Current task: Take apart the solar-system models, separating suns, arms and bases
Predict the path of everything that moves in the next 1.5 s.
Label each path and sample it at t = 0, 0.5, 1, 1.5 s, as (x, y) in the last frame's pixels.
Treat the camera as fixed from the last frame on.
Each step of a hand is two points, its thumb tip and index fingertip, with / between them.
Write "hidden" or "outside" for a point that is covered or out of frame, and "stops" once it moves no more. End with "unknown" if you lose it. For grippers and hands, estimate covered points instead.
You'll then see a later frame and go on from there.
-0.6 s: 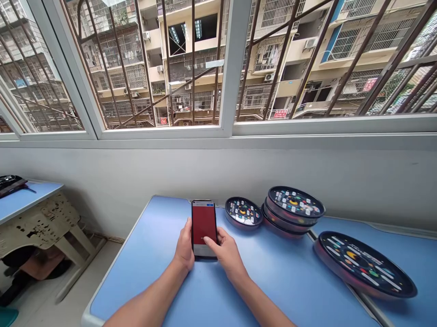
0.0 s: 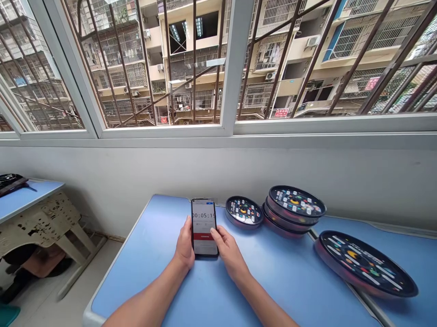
right hand: (212, 229)/(205, 226) (215, 227)/(205, 226) (215, 226)/(205, 227) (206, 242)/(206, 226)

